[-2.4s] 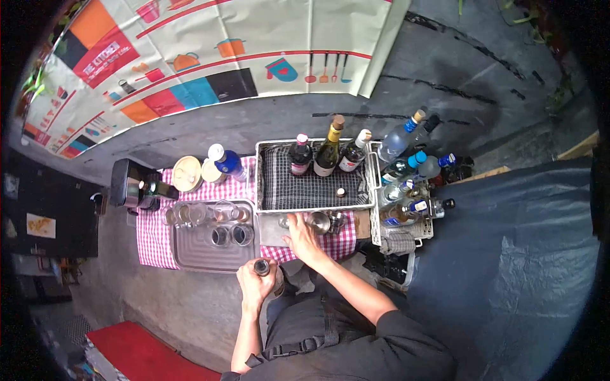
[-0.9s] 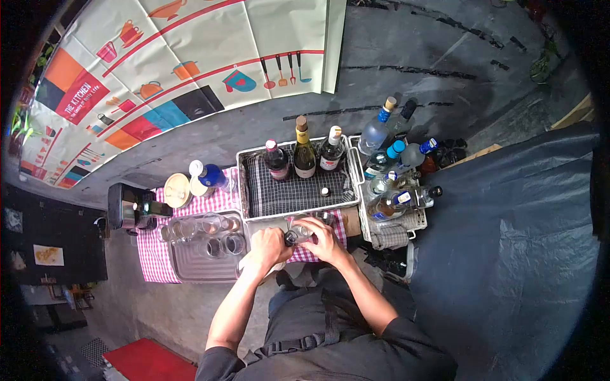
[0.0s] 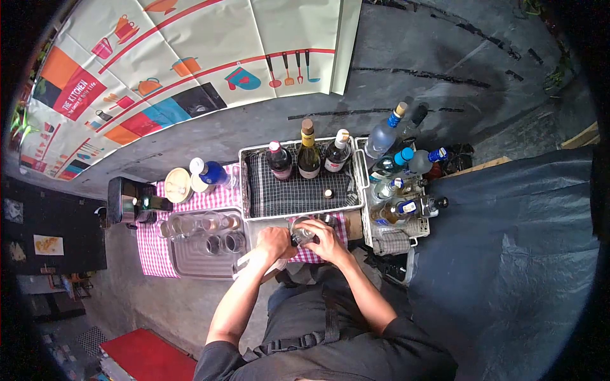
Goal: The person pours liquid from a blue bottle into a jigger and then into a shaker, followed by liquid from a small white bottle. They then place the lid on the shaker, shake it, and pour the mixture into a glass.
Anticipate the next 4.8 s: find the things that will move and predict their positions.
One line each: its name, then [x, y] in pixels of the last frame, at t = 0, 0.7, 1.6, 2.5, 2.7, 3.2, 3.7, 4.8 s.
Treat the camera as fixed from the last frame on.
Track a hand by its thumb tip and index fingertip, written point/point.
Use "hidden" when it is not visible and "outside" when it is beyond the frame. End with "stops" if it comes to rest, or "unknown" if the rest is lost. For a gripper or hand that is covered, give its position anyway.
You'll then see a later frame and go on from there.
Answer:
clear glass liquor bottle with dark neck: [266, 256] [264, 257] [277, 260] [272, 270] [274, 265] [269, 259] [266, 258] [274, 259]
left hand: [293, 250]/[282, 242] [293, 252]/[281, 243] [287, 247]/[279, 251] [282, 257]/[270, 258] [289, 254]/[274, 253] [290, 251]/[283, 243] [289, 252]/[285, 244] [284, 243]/[277, 245]
right hand: [305, 245]/[298, 226] [304, 245]/[295, 227] [304, 249]/[304, 225] [307, 240]/[305, 220] [307, 242]/[304, 221] [308, 245]/[301, 226] [309, 246]/[299, 228] [310, 241]/[311, 219]

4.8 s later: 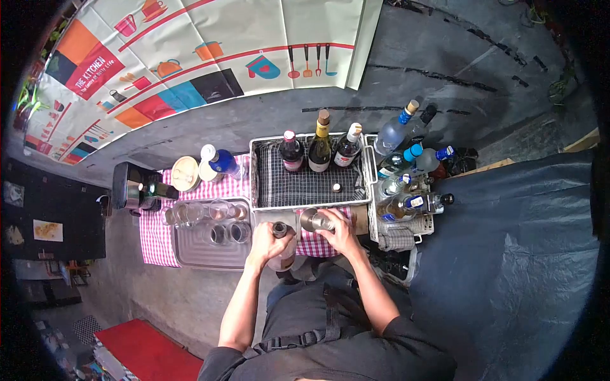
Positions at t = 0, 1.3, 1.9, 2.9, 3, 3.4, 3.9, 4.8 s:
left hand: [292, 233]/[285, 235] [296, 242]/[289, 236] stops
right hand: [318, 232]/[320, 210] [316, 237]/[308, 218] [315, 237]/[308, 220] [315, 238]/[308, 219] [316, 238]/[310, 219] [317, 233]/[318, 210] [316, 231]/[313, 208] [315, 236]/[307, 218]

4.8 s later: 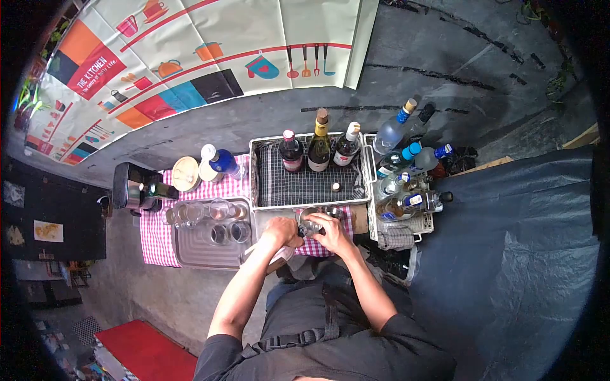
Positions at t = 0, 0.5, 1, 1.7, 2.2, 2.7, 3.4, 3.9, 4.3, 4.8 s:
left hand: [299, 242]/[289, 233] [299, 242]/[289, 234] [300, 244]/[289, 235] [301, 239]/[287, 234] [292, 239]/[277, 239] [298, 239]/[289, 230] [298, 236]/[292, 227] [300, 235]/[294, 227] [301, 233]/[291, 223] [296, 237]/[282, 232]

